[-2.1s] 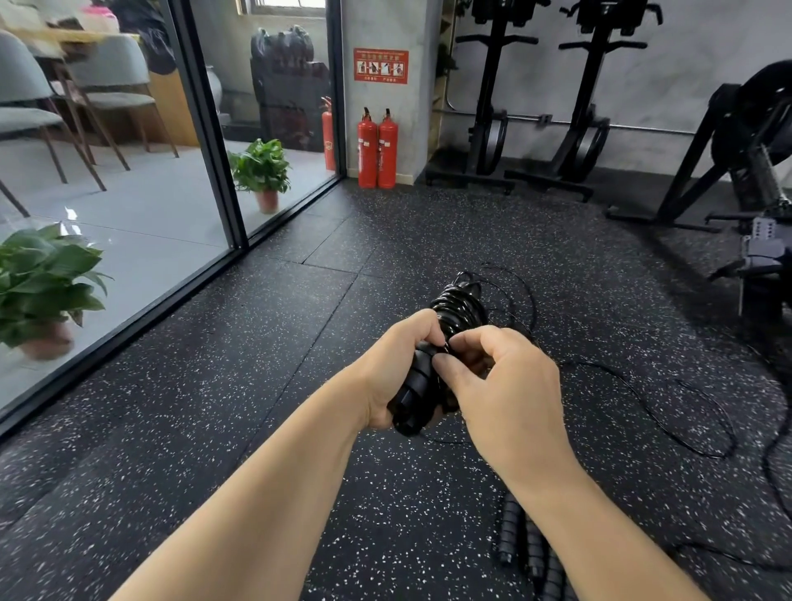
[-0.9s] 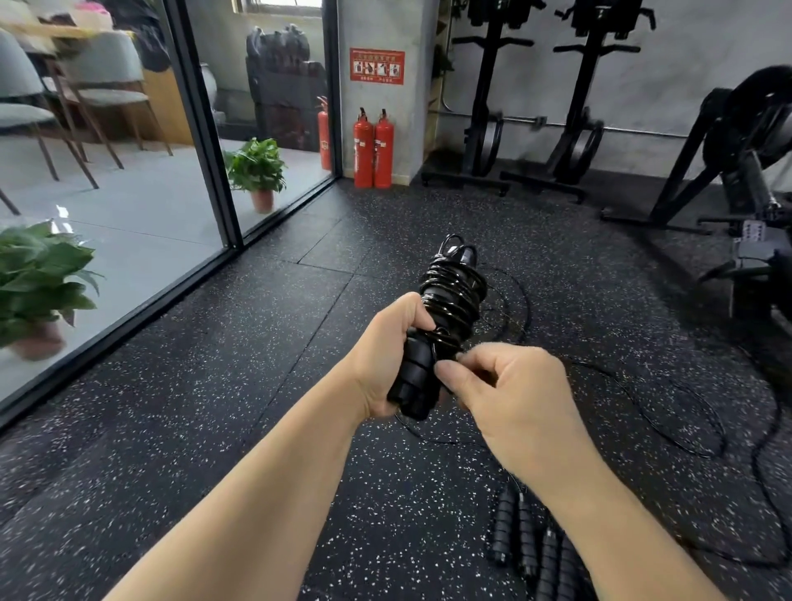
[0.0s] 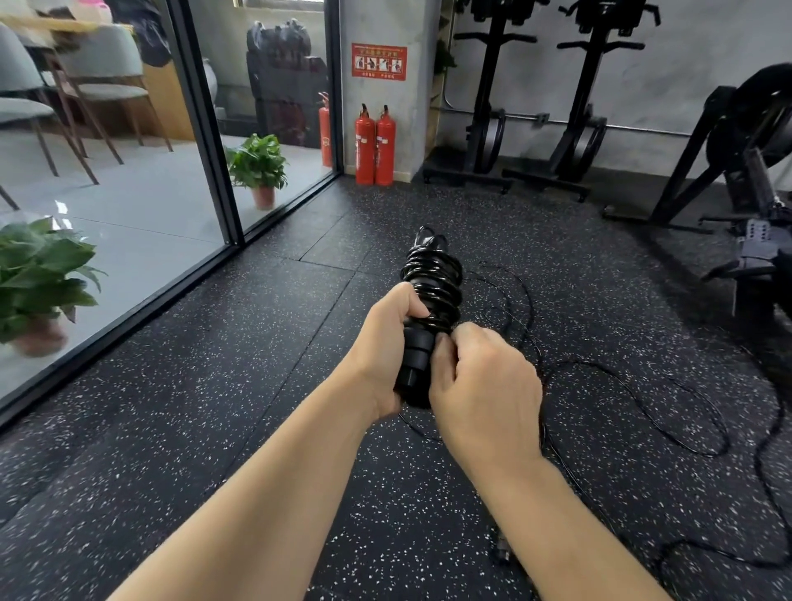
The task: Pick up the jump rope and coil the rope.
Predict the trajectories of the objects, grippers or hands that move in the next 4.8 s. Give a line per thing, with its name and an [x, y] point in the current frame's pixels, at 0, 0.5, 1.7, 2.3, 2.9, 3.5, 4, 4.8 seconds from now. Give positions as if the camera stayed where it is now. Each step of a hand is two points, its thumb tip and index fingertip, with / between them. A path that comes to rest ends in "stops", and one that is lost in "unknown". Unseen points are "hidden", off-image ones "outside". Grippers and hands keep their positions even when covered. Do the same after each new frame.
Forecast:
black jump rope with foam handles: [428, 312] [432, 316] [468, 354] [446, 353] [465, 366] [452, 339] [501, 326] [584, 383]
left hand: [431, 315]/[440, 328] [434, 323]/[442, 336] [475, 337]/[500, 380] [457, 330]/[475, 375] [475, 344]/[491, 386] [441, 319]/[473, 344] [501, 333]/[469, 285] [568, 381]/[580, 379]
right hand: [440, 330]/[451, 360] [442, 348]/[458, 372] [488, 323]/[496, 341] [473, 307]/[479, 320] [489, 319]/[478, 312] [501, 329]/[484, 332] [492, 320]/[494, 358] [586, 369]/[584, 385]

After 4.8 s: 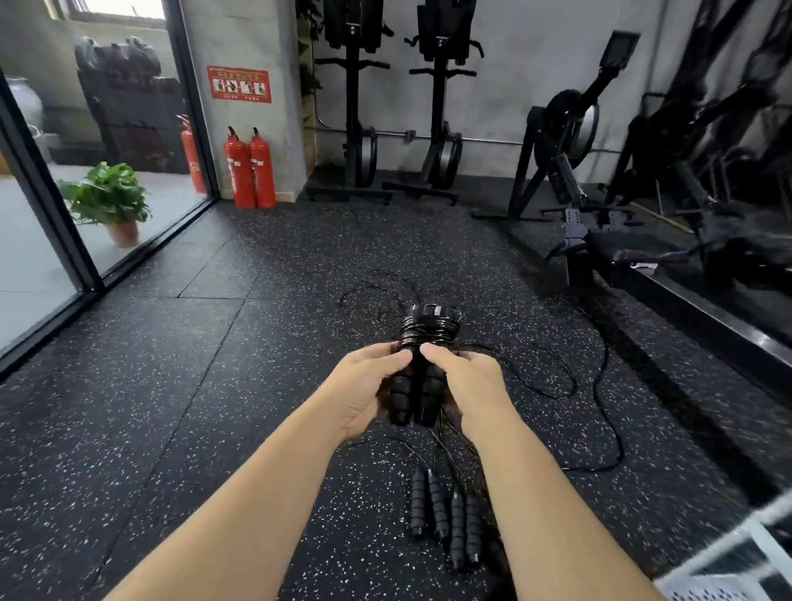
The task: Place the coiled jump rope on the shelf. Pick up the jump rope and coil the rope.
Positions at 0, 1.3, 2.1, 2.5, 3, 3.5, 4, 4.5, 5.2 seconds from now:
black jump rope with foam handles: [422, 359] outside outside outside outside outside hidden hidden hidden
left hand: [409, 360]/[421, 357] outside outside outside outside [550, 333]/[548, 350] [398, 375]/[399, 376] [425, 445]/[427, 440] [447, 491]/[410, 481]
right hand: [421, 348]/[423, 361] outside outside unknown

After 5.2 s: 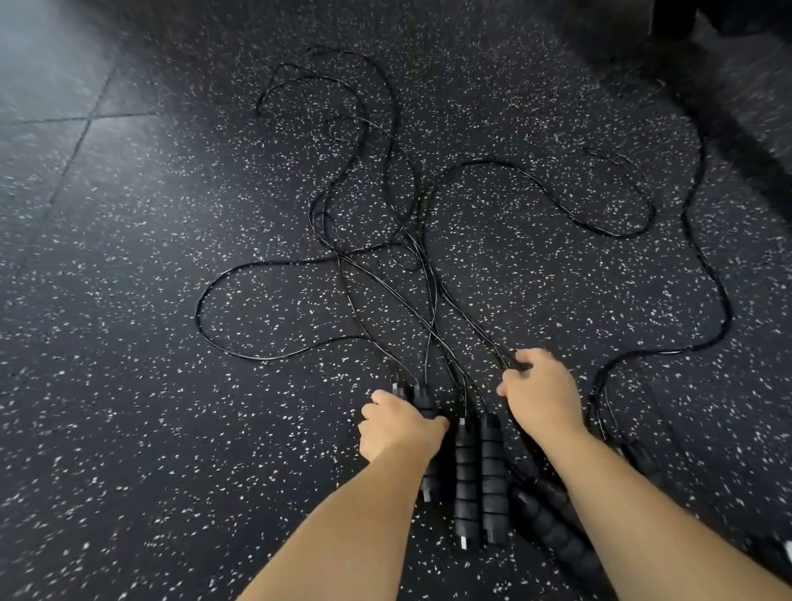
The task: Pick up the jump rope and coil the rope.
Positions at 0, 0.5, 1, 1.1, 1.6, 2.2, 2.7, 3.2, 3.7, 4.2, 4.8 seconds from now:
black jump rope with foam handles: [420, 434] [332, 416] outside hidden hidden hidden hidden hidden hidden hidden hidden
left hand: [444, 420]/[383, 405] [359, 412]/[309, 406] outside/[126, 468] outside/[8, 559] unknown
right hand: [513, 371]/[514, 351] [472, 390]/[469, 366] outside/[373, 467] outside/[262, 526] unknown

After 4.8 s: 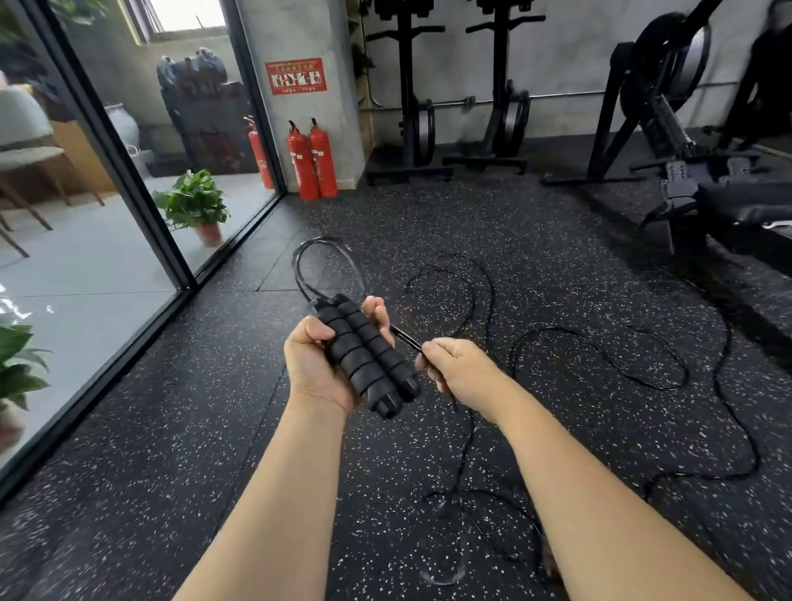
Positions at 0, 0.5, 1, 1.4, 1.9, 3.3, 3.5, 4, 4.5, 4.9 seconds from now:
black jump rope with foam handles: [364, 353] [352, 360] [413, 382] [360, 363] [403, 370] [344, 362] [347, 365] [345, 364] [308, 357] [328, 361]
left hand: [341, 332]/[375, 299] [328, 339]/[345, 316] [404, 359]/[441, 332] [350, 335]/[366, 319] [398, 343]/[412, 324] [322, 336]/[342, 318] [322, 335]/[345, 318] [327, 333]/[346, 319] [285, 332]/[287, 329] [316, 333]/[325, 323]
right hand: [424, 343]/[418, 371] [468, 348]/[469, 379] [432, 333]/[430, 359] [449, 361]/[450, 372] [432, 323]/[431, 316] [409, 333]/[391, 329] [395, 342]/[389, 347] [446, 343]/[449, 360] [501, 366]/[493, 357] [427, 353]/[429, 319]

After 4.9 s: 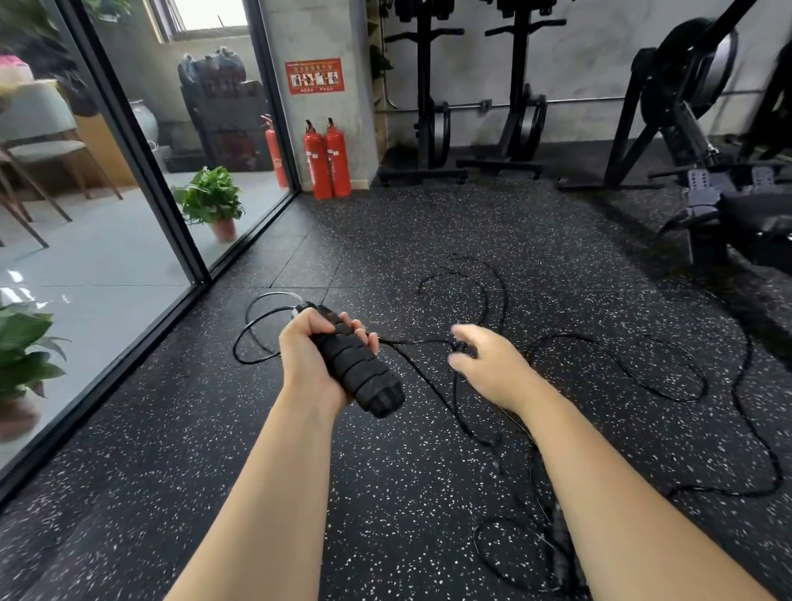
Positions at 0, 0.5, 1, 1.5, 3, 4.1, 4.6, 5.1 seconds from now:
black jump rope with foam handles: [350, 358] [342, 366] [326, 360] [365, 362] [291, 384] [355, 383] [159, 346] [399, 351]
left hand: [342, 330]/[350, 320] [333, 335]/[337, 329] [318, 331]/[314, 330] [351, 329]/[370, 314] [299, 347]/[292, 356] [357, 420]/[359, 383] [181, 307]/[173, 295] [399, 312]/[431, 283]
right hand: [449, 354]/[451, 320] [444, 349]/[457, 383] [455, 320]/[480, 365] [470, 297]/[442, 316] [456, 339]/[493, 360] [393, 377]/[387, 305] [520, 403]/[539, 438] [441, 298]/[442, 335]

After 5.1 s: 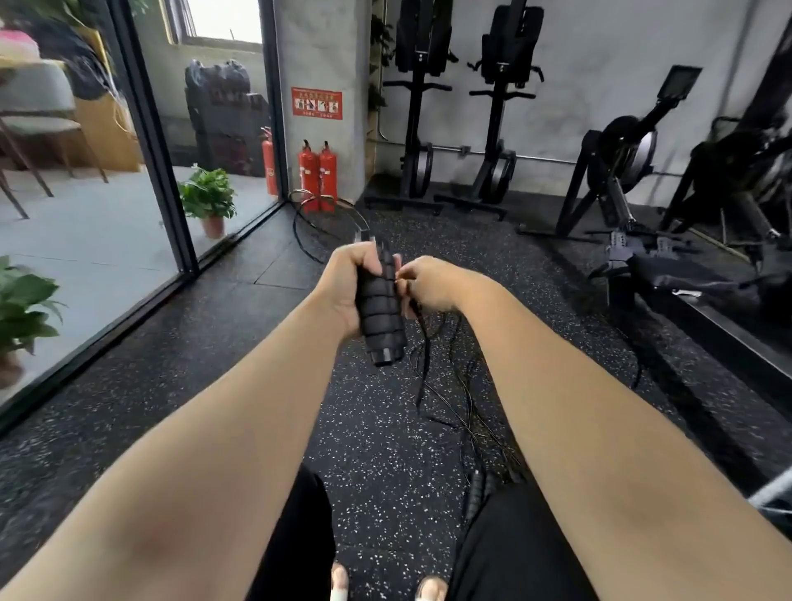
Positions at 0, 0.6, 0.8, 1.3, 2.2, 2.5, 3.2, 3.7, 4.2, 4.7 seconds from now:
black jump rope with foam handles: [379, 301] [341, 297] [321, 307] [309, 328] [362, 344] [389, 348] [393, 334] [407, 333] [372, 319] [355, 326]
left hand: [383, 276]/[398, 267] [349, 276]/[352, 266] [337, 287]/[345, 276] [337, 327]/[335, 317] [386, 347]/[364, 330] [409, 357]/[399, 313] [414, 326]/[403, 320] [426, 332]/[421, 319] [389, 331]/[370, 315] [353, 338]/[343, 324]
right hand: [403, 282]/[401, 298] [457, 204]/[447, 206] [463, 198]/[450, 202] [469, 272]/[458, 267] [396, 285]/[422, 314] [416, 273]/[440, 304] [444, 300]/[437, 303] [413, 317]/[410, 330] [422, 309]/[432, 334] [391, 301]/[418, 319]

